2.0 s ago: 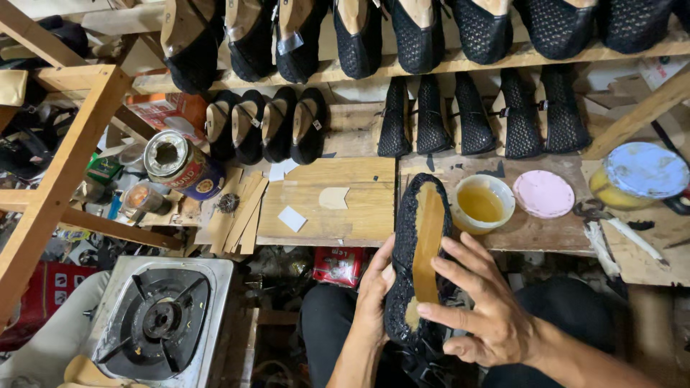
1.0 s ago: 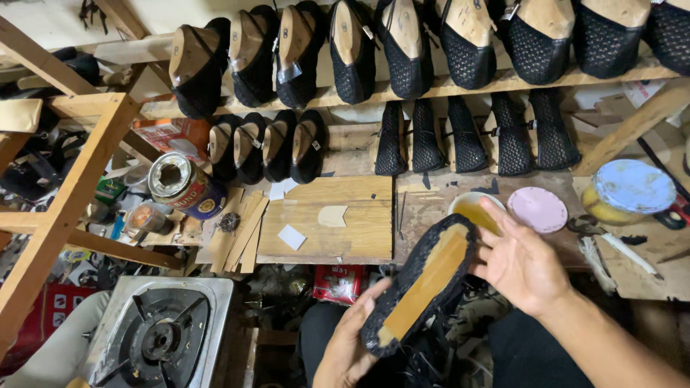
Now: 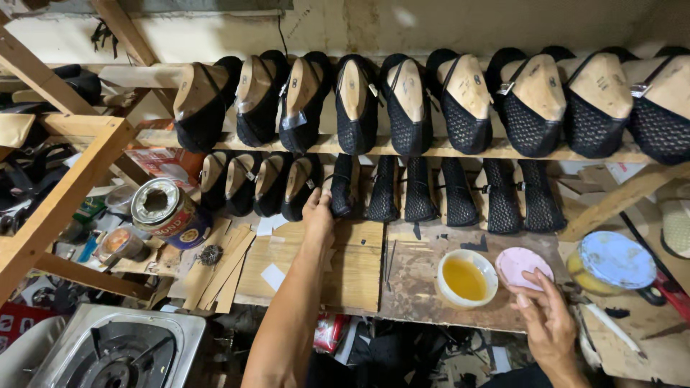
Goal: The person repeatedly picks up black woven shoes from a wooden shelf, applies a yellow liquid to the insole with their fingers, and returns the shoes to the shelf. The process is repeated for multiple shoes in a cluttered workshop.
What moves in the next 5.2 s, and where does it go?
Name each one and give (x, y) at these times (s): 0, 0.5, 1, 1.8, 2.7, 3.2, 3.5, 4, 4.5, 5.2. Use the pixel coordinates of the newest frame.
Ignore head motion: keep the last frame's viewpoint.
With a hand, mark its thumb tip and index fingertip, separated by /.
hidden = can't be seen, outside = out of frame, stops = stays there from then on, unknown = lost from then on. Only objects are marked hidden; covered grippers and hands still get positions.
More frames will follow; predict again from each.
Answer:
black woven shoe on a wooden last: (345, 185) (340, 197) (341, 190) (341, 166) stops
black woven shoe on a wooden last: (301, 185) (301, 185) (301, 185) (301, 185) (301, 185) (301, 185) (301, 185) (296, 170) (306, 249) (328, 305)
left hand: (326, 177)/(318, 174) (324, 206)/(320, 201) (325, 205)/(325, 200) (325, 210)/(324, 205) unknown
right hand: (528, 302)/(539, 273) (530, 321)/(534, 296) (517, 311)/(519, 291) (512, 301)/(515, 282) (505, 289)/(509, 270) (507, 286)/(510, 268) (501, 279)/(506, 260) (497, 278)/(502, 256) (487, 282)/(490, 259) (488, 274)/(494, 250)

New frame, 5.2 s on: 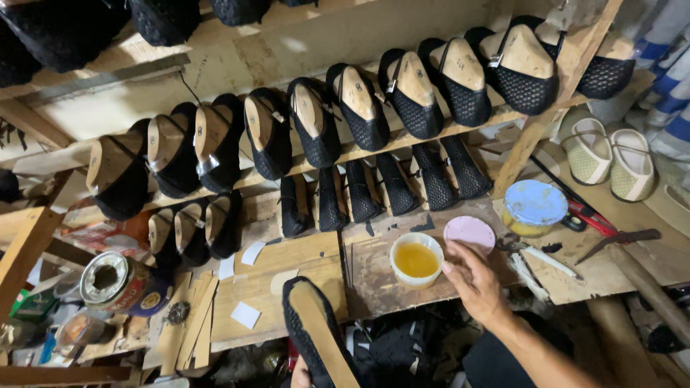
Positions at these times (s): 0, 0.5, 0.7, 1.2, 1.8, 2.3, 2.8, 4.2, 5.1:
black woven shoe on a wooden last: (319, 337) (359, 302) (368, 304) (386, 318) (399, 340) (377, 332) (385, 326) (377, 301) (391, 308)
left hand: (304, 346)/(315, 315) (333, 304)/(347, 277) (341, 294)/(353, 271) (357, 298)/(371, 268) (374, 313)/(385, 281) (351, 312)/(359, 283) (353, 298)/(369, 270) (345, 276)/(363, 257) (361, 278)/(388, 268)
right hand: (446, 266)/(446, 243) (408, 291)/(413, 253) (414, 290)/(420, 260) (415, 369)/(389, 324) (407, 338)/(390, 322) (414, 294)/(418, 258) (425, 370)/(401, 344) (434, 324)/(415, 324) outside/(382, 376)

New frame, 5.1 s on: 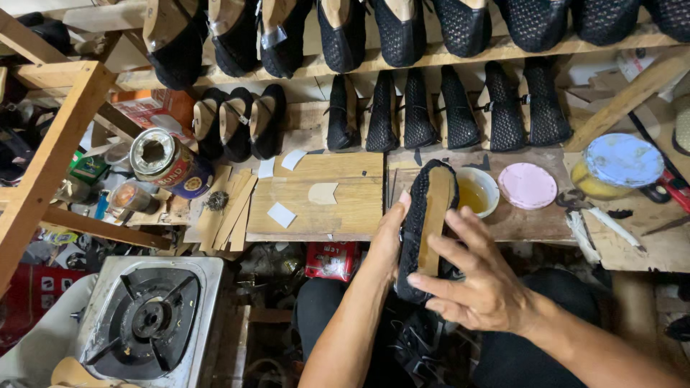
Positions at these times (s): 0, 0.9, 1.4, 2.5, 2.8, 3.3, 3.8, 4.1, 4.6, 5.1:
black woven shoe on a wooden last: (427, 231) (412, 226) (416, 228) (409, 267) (424, 276) (427, 278) (410, 266) (407, 266) (423, 268) (425, 277)
left hand: (404, 196)/(433, 192) (386, 194)/(418, 194) (389, 196)/(418, 193) (378, 221)/(401, 204) (401, 229)/(423, 211) (411, 236)/(429, 214) (379, 229)/(405, 216) (371, 224)/(400, 217) (401, 239)/(419, 211) (410, 246)/(416, 216)
right hand: (427, 306)/(414, 284) (439, 290)/(427, 265) (432, 312)/(416, 286) (483, 205)/(477, 225) (434, 285)/(420, 240) (440, 266)/(427, 251) (462, 229)/(459, 213) (453, 221)/(466, 199) (452, 253)/(436, 221) (435, 257)/(423, 236)

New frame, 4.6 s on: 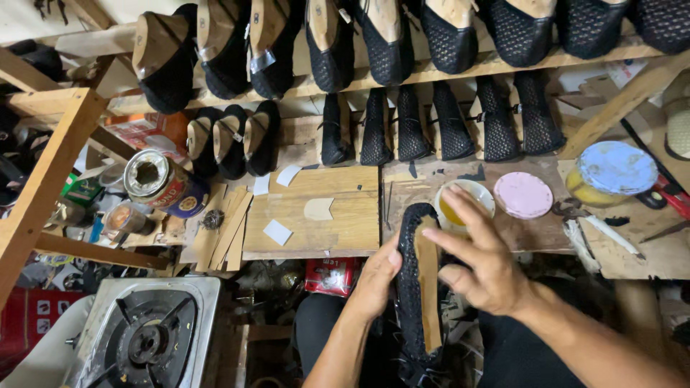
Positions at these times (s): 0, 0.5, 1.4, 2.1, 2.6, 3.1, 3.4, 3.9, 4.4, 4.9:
black woven shoe on a wooden last: (420, 282) (423, 291) (425, 290) (403, 270) (392, 264) (411, 247) (409, 251) (406, 254) (408, 248) (385, 252)
left hand: (397, 254)/(414, 224) (406, 261)/(412, 229) (414, 271)/(417, 229) (345, 254)/(394, 238) (360, 257)/(377, 230) (387, 239)/(395, 213) (383, 240)/(395, 215) (383, 241)/(390, 215) (386, 249)/(385, 214) (363, 255)/(360, 221)
right hand: (448, 268)/(431, 235) (431, 271)/(419, 251) (442, 246)/(434, 223) (484, 244)/(467, 212) (460, 210)/(466, 212) (422, 330)/(399, 292) (418, 330)/(397, 300) (423, 333)/(404, 315) (418, 324)/(403, 305) (446, 234)/(459, 202)

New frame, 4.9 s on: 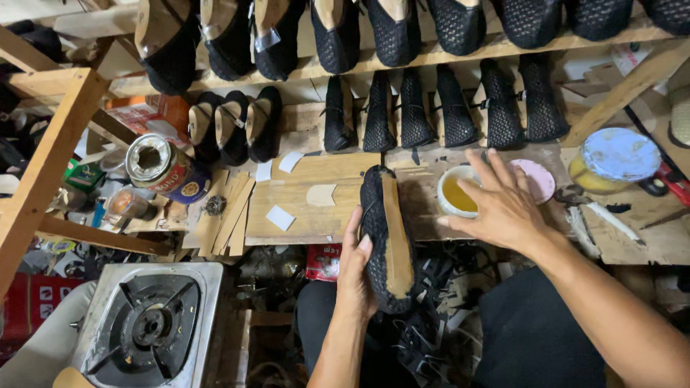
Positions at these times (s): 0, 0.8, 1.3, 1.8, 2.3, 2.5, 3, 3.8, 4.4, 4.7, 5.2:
black woven shoe on a wooden last: (387, 239) (408, 250) (407, 250) (403, 256) (395, 264) (403, 264) (413, 267) (417, 278) (392, 286) (394, 287) (407, 289)
left hand: (365, 242)/(362, 208) (386, 240)/(383, 210) (388, 251)/(381, 215) (380, 255)/(378, 220) (370, 258)/(376, 226) (378, 257)/(384, 226) (390, 259)/(394, 225) (393, 270)/(403, 237) (372, 273)/(378, 239) (372, 269)/(382, 240) (392, 274)/(399, 241)
right hand: (448, 222)/(462, 191) (419, 301)/(406, 256) (426, 299)/(411, 280) (440, 255)/(437, 239) (458, 216)/(471, 200) (463, 236)/(460, 226) (423, 289)/(416, 242) (434, 268)/(422, 253) (452, 216)/(467, 194) (468, 219)/(469, 226) (426, 269)/(420, 231)

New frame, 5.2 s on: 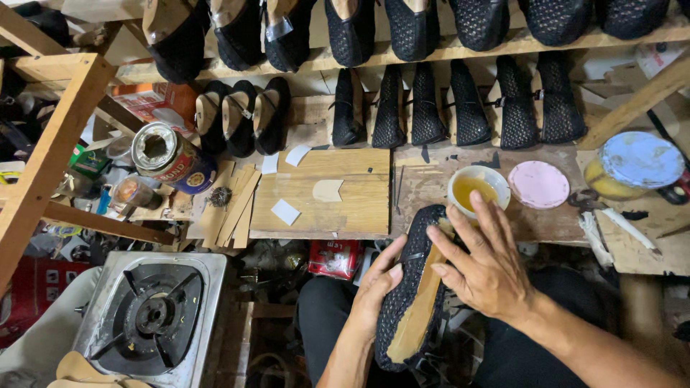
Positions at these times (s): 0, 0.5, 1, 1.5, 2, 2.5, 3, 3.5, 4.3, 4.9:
black woven shoe on a wooden last: (414, 287) (417, 289) (417, 289) (409, 291) (407, 294) (395, 264) (420, 297) (407, 287) (405, 276) (419, 271)
left hand: (399, 271)/(407, 238) (399, 277)/(406, 241) (402, 279)/(406, 244) (387, 275)/(402, 243) (382, 276)/(406, 244) (367, 261)/(357, 225) (337, 266)/(416, 272) (367, 294)/(400, 255) (364, 280)/(401, 249) (375, 279)/(419, 244)
right hand: (435, 268)/(430, 229) (446, 251)/(439, 227) (450, 247)/(445, 223) (456, 244)/(450, 218) (454, 250)/(448, 223) (456, 290)/(446, 247) (481, 269)/(465, 206) (474, 201)/(484, 200) (448, 279)/(440, 258) (465, 253)/(437, 230)

